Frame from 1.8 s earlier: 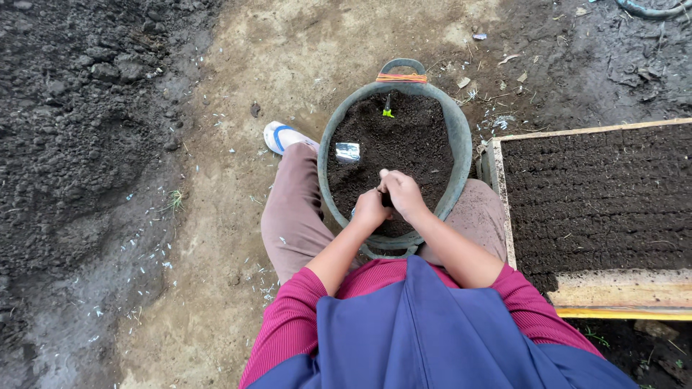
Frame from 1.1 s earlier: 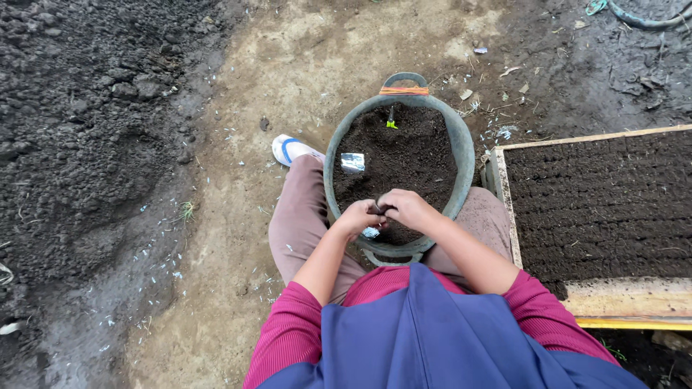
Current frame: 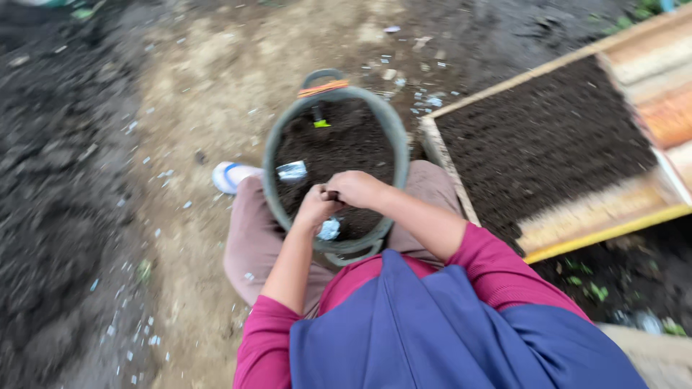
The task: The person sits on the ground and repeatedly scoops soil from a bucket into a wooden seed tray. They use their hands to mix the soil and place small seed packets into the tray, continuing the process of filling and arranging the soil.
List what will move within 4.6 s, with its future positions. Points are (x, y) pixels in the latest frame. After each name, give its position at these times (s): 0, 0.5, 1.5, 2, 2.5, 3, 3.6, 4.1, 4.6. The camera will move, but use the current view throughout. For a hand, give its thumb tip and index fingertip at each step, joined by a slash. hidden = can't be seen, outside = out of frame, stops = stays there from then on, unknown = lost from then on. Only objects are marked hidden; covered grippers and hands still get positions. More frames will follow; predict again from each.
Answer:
small clear plastic seedling bag: (331, 196) (549, 220) hidden hidden hidden hidden hidden hidden hidden
small clear plastic seedling bag: hidden hidden (344, 196) (339, 212) (315, 203) (316, 191) (319, 189) (319, 194) (458, 189)
left hand: (347, 205)/(340, 190) (474, 223)/(482, 197) (347, 193)/(341, 187) (336, 205)/(334, 205) (307, 203)/(312, 200) (314, 194)/(313, 187) (327, 202)/(322, 201) (317, 204)/(311, 189) (425, 212)/(424, 193)
right hand: (337, 194)/(332, 195) (548, 227)/(551, 222) (386, 186)/(381, 175) (344, 214)/(342, 207) (320, 203)/(316, 203) (322, 179)/(327, 174) (303, 157)/(306, 176) (315, 207)/(312, 191) (458, 197)/(455, 182)

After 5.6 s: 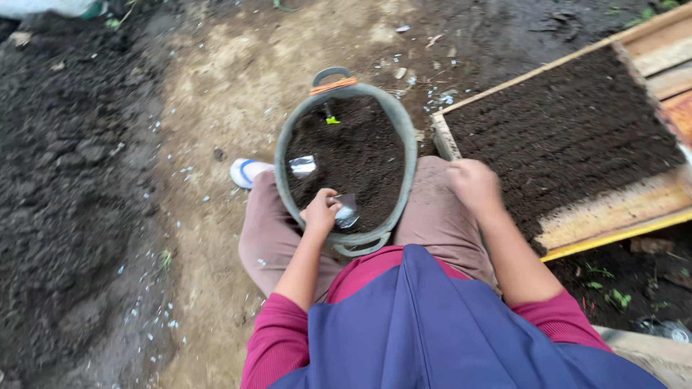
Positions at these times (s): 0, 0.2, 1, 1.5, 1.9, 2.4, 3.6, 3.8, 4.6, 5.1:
small clear plastic seedling bag: (345, 202) (343, 207) (330, 206) (326, 198) (345, 206) (341, 201) (558, 233) (552, 241) hidden hidden
left hand: (339, 206)/(335, 195) (338, 208)/(337, 204) (330, 215)/(328, 210) (322, 199)/(326, 195) (344, 208)/(343, 203) (350, 216)/(338, 209) (410, 195)/(416, 189) (356, 198)/(356, 195) (338, 199)/(334, 191) (339, 201)/(341, 193)
right hand: (448, 172)/(446, 162) (342, 210)/(336, 191) (340, 201)/(339, 202) (358, 209)/(357, 198) (344, 201)/(348, 201) (326, 169)/(326, 190) (556, 240)/(561, 234) (553, 241)/(555, 242) (340, 193)/(342, 190) (351, 204)/(352, 201)

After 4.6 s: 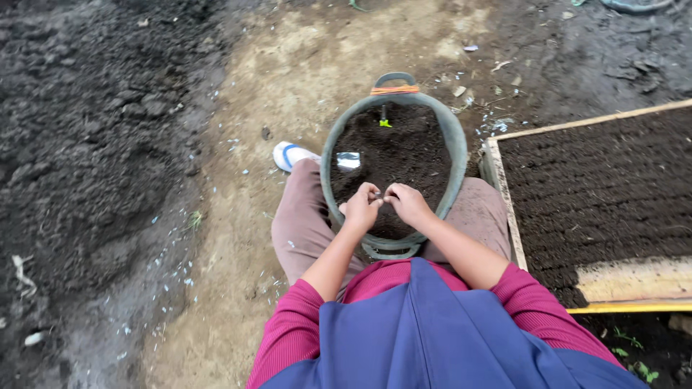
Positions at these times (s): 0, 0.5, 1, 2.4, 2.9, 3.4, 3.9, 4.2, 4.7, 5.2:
small clear plastic seedling bag: (382, 200) (385, 207) (364, 202) (373, 198) (366, 203) (383, 211) (376, 197) (437, 190) (601, 272) hidden
left hand: (380, 203)/(378, 194) (381, 205)/(385, 198) (355, 198)/(364, 203) (375, 208)/(378, 196) (375, 214)/(376, 198) (392, 220)/(390, 207) (386, 206)/(379, 188) (436, 200)/(434, 192) (486, 227)/(496, 220) (374, 202)/(370, 201)
right hand: (384, 198)/(386, 196) (391, 211)/(393, 209) (377, 202)/(363, 204) (386, 195)/(378, 198) (380, 198)/(384, 192) (391, 150)/(385, 171) (381, 208)/(371, 193) (444, 195)/(445, 182) (601, 277)/(601, 276) (559, 213)/(567, 210)

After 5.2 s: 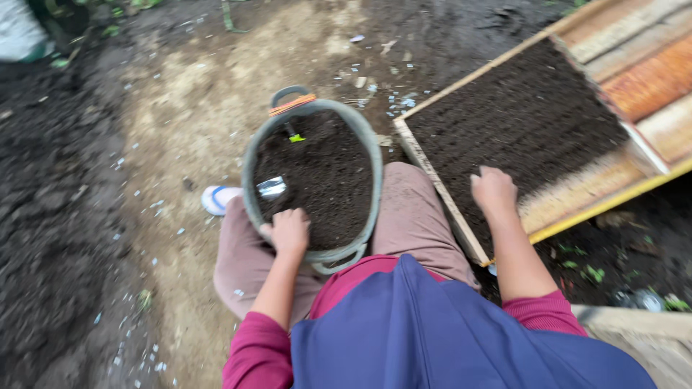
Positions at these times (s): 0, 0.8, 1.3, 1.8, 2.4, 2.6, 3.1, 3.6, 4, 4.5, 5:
small clear plastic seedling bag: (311, 232) (325, 225) (304, 224) (282, 217) (309, 217) (310, 218) (308, 218) (452, 185) (538, 232) hidden hidden
left hand: (308, 221)/(304, 222) (318, 218)/(314, 214) (299, 221)/(301, 225) (277, 218)/(280, 214) (312, 226)/(308, 225) (318, 230)/(310, 232) (304, 225)/(301, 215) (405, 214)/(409, 205) (439, 232)/(449, 218) (271, 177)/(270, 169) (266, 183)/(260, 185)
right hand: (474, 176)/(481, 170) (319, 218)/(315, 215) (302, 225)/(306, 224) (302, 241)/(305, 229) (291, 185)/(291, 193) (287, 189)/(290, 206) (303, 230)/(294, 213) (450, 191)/(449, 182) (536, 231)/(543, 231) (491, 190)/(494, 172) (373, 168)/(362, 152)

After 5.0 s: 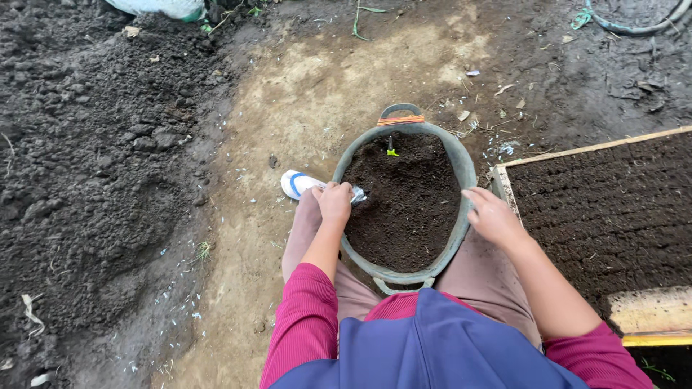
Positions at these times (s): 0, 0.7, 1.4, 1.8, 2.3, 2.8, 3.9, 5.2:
small clear plastic seedling bag: hidden (381, 222) (378, 228) (381, 225) (391, 234) (390, 234) (638, 308) hidden
shiny stack of flat plastic bags: (356, 196) (385, 233) (387, 249) (387, 249) (387, 249) (387, 249) (387, 249) hidden
left hand: (353, 192)/(348, 191) (379, 225)/(374, 214) (374, 226)/(377, 225) (378, 228)/(381, 222) (398, 247)/(395, 241) (398, 246)/(392, 249) (459, 244)/(460, 235) (383, 236)/(385, 228)
right hand: (472, 211)/(464, 192) (381, 222)/(383, 218) (384, 236)/(382, 235) (389, 270)/(401, 256) (398, 197)/(392, 212) (378, 222)/(376, 219) (637, 310)/(647, 309) (387, 233)/(389, 231)

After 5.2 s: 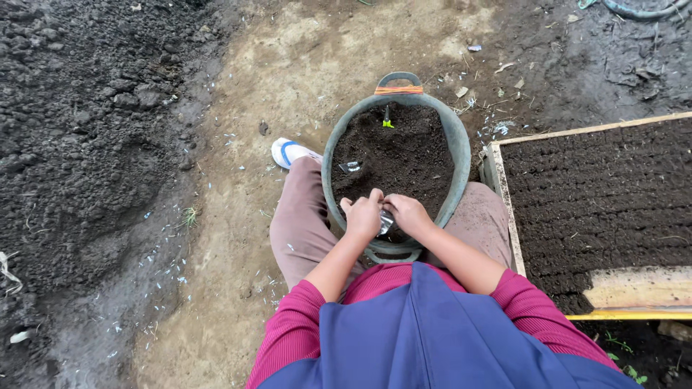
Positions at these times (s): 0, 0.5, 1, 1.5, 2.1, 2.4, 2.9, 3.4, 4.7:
small clear plastic seedling bag: (385, 218) (372, 201) (374, 193) (385, 204) (375, 200) (377, 203) (372, 208) (384, 208) (606, 296)
left hand: (377, 208)/(379, 201) (369, 200)/(368, 203) (370, 195)/(372, 191) (386, 216)/(382, 206) (376, 204)/(380, 192) (379, 216)/(375, 191) (382, 216)/(379, 202) (396, 216)/(392, 201) (383, 210)/(382, 200)
right hand: (381, 206)/(383, 203) (376, 206)/(380, 203) (378, 239)/(381, 229) (391, 165)/(385, 183) (395, 212)/(387, 181) (380, 209)/(376, 195) (391, 204)/(392, 192) (387, 181)/(382, 184) (614, 293)/(611, 298)

